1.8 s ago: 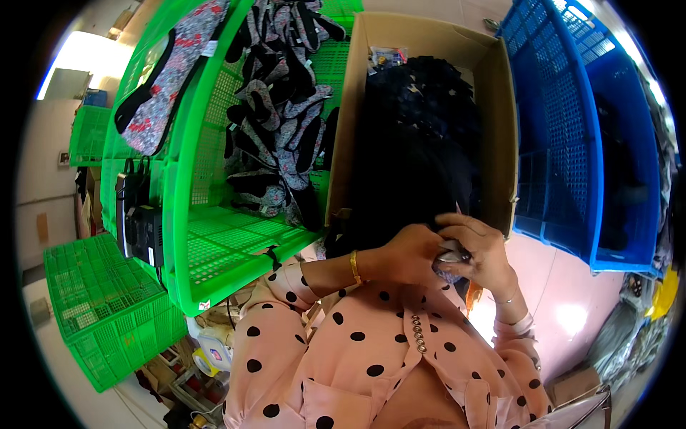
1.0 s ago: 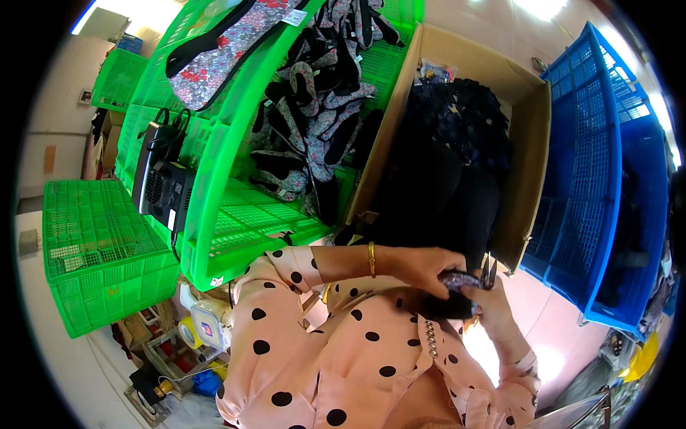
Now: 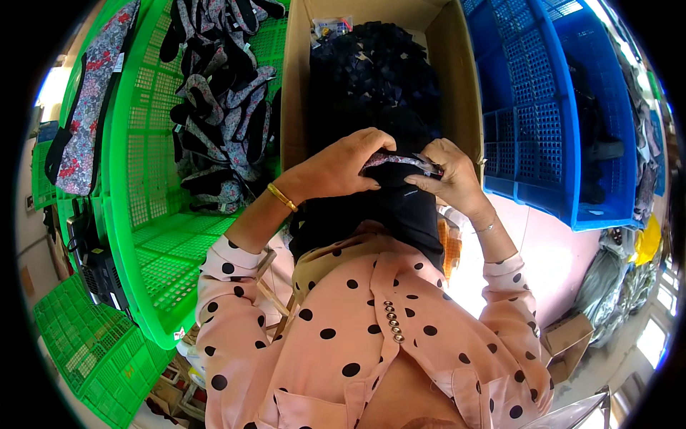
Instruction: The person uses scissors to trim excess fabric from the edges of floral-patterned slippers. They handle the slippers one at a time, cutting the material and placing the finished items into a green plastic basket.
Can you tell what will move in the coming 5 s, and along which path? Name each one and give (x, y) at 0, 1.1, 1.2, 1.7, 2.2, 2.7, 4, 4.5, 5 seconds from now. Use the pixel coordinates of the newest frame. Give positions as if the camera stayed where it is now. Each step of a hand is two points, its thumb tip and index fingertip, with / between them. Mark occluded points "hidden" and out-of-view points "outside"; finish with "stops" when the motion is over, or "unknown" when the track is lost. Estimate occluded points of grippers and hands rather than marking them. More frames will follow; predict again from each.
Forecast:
small metal thread snips: (430, 163) (532, 129) (515, 106) (429, 103) (447, 159) (456, 171) (449, 164) (421, 154) (418, 152)
floral slipper with black sole: hidden (236, 123) (234, 122) (341, 149) (378, 193) (381, 196) (382, 193) (398, 180) (398, 182)
left hand: (378, 180)/(391, 150) (244, 136)/(232, 121) (240, 134)/(234, 120) (304, 206)/(311, 204) (337, 235)/(347, 236) (429, 154)/(414, 153) (389, 135)/(385, 112) (399, 185)/(394, 184) (390, 201)/(388, 188)
right hand: (411, 180)/(425, 165) (554, 107)/(536, 104) (510, 95)/(497, 97) (418, 103)/(408, 100) (423, 158)/(428, 173) (459, 167)/(454, 174) (452, 166)/(444, 181) (413, 157)/(421, 155) (416, 156)/(418, 155)

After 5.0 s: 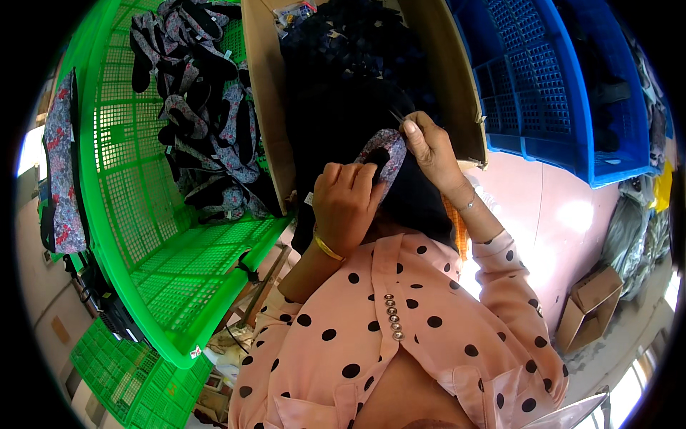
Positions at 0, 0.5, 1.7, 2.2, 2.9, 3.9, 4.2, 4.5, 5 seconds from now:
small metal thread snips: (402, 122) (405, 166) (424, 209) (402, 224) (404, 166) (437, 159) (433, 158) (423, 158) (398, 145)
floral slipper with black sole: (381, 161) (384, 191) (400, 247) (382, 246) (366, 186) (388, 179) stops
left hand: (379, 182)/(374, 169) (386, 179)/(389, 167) (378, 245)/(394, 217) (381, 275)/(388, 252) (344, 175)/(342, 165) (401, 159)/(401, 145) (385, 142)/(381, 137) (376, 137)/(370, 134) (384, 132)/(377, 128)
right hand: (400, 127)/(404, 126) (400, 181)/(427, 164) (405, 254)/(406, 235) (399, 277)/(386, 237) (413, 172)/(416, 159) (430, 166)/(440, 163) (427, 166)/(438, 163) (416, 168)/(433, 162) (396, 156)/(423, 154)

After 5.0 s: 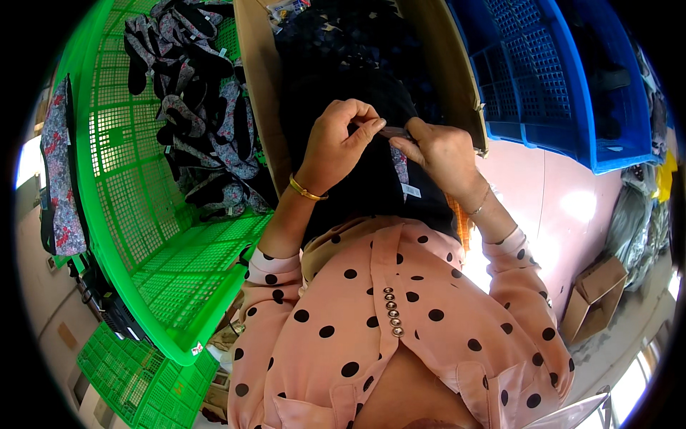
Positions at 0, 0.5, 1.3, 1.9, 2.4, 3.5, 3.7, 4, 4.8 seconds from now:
small metal thread snips: (394, 133) (427, 132) (418, 135) (404, 114) (436, 141) (418, 184) (448, 170) (420, 177) (418, 174)
floral slipper with black sole: (388, 164) (388, 164) (388, 164) (388, 164) (336, 155) (339, 156) (344, 160) (351, 167) (347, 163)
left hand: (379, 121)/(372, 117) (326, 92)/(307, 61) (352, 106)/(353, 106) (346, 149)/(331, 116) (316, 132)/(318, 122) (396, 191)/(375, 170) (389, 205)/(378, 183) (387, 225)/(386, 192) (382, 231)/(381, 197)
right hand: (393, 145)/(420, 141) (413, 139)/(413, 127) (411, 145)/(426, 138) (383, 132)/(389, 124) (407, 162)/(410, 120) (395, 181)/(397, 166) (416, 172)/(416, 147) (399, 178)/(401, 163) (413, 190)/(442, 178)

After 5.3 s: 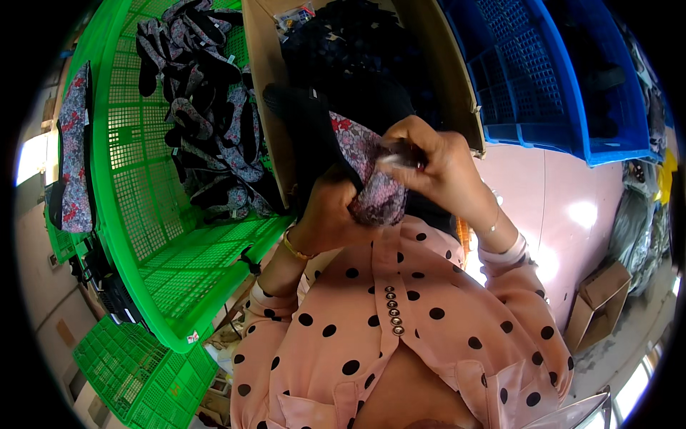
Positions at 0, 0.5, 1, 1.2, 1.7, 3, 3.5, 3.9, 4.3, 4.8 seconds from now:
small metal thread snips: (402, 160) (425, 135) (399, 157) (359, 192) (479, 128) (459, 139) (408, 148) (409, 162) (404, 153) (408, 147)
floral slipper with black sole: (352, 159) (337, 138) (316, 136) (320, 131) (340, 128) (391, 176) (382, 168) (370, 165) (373, 159) (372, 150)
left hand: (386, 217)/(379, 182) (358, 156)/(345, 142) (303, 114)/(310, 107) (310, 113)/(314, 110) (317, 108)/(327, 108) (415, 150)/(413, 153) (395, 133)/(399, 141) (383, 121)/(394, 138) (370, 111)/(383, 127) (380, 168)/(391, 157)
right hand: (386, 163)/(395, 133) (425, 147)/(413, 134) (369, 180)/(389, 135) (351, 187)/(355, 150) (451, 130)/(449, 148) (447, 143)/(447, 148) (406, 157)/(427, 156) (403, 173)/(419, 163) (392, 154)/(405, 157) (418, 130)/(391, 155)

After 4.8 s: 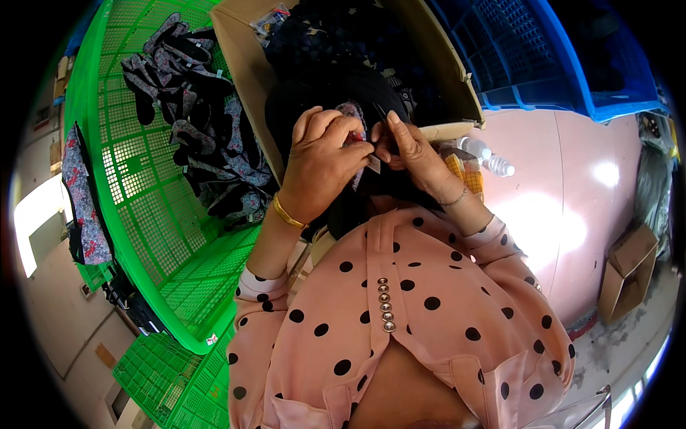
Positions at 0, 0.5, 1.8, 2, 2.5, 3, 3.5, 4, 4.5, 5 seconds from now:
small metal thread snips: (388, 131) (380, 125) (401, 117) (420, 149) (394, 186) (395, 182) (414, 191) (359, 92) (396, 117) (380, 87)
floral slipper with black sole: (357, 139) (354, 144) (338, 149) (335, 154) (333, 148) (384, 208) (395, 232) (351, 117) (368, 140) (379, 121)
left hand: (361, 158)/(368, 145) (356, 142)/(360, 132) (335, 185)/(340, 163) (383, 209)/(366, 168) (383, 184)/(356, 151) (386, 248)/(392, 212) (385, 243)/(384, 221) (343, 121)/(334, 110) (348, 150)/(345, 119) (325, 102)/(314, 96)
right hand: (394, 112)/(374, 142) (390, 110)/(372, 142) (369, 136)/(376, 123) (386, 162)/(397, 150) (379, 191)/(385, 180) (388, 233)/(389, 197) (393, 230)/(393, 227) (353, 120)/(360, 111) (386, 143)/(390, 122) (383, 89)/(391, 82)

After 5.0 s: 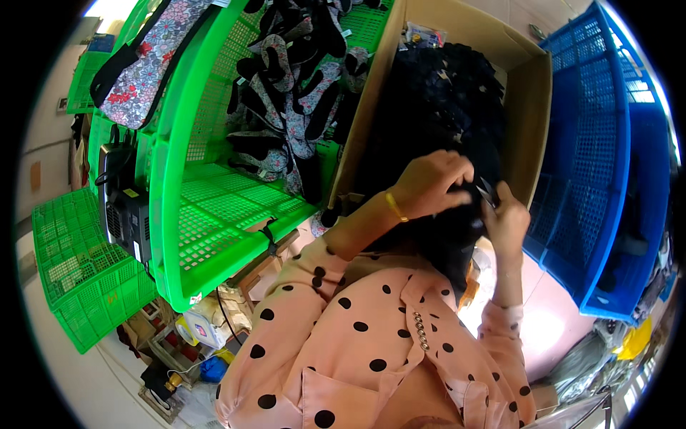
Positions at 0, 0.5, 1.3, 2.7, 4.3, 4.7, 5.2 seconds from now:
small metal thread snips: (488, 194) (601, 258) (513, 208) (466, 269) (509, 258) (494, 238) (481, 238)
floral slipper with black sole: (466, 214) (655, 219) hidden hidden hidden hidden hidden
floral slipper with black sole: hidden (319, 117) (437, 207) (429, 268) (444, 244) (450, 223) (433, 236)
left hand: (455, 174)/(456, 166) (330, 131)/(316, 118) (376, 222)/(393, 200) (444, 257)/(451, 251) (450, 245)/(464, 214) (434, 191)/(441, 159) (415, 212)/(428, 182)
right hand: (488, 197)/(499, 199) (624, 253)/(612, 244) (484, 213)/(488, 193) (446, 269)/(454, 255) (490, 254)/(481, 252) (475, 227)/(481, 225) (491, 249)/(473, 227)

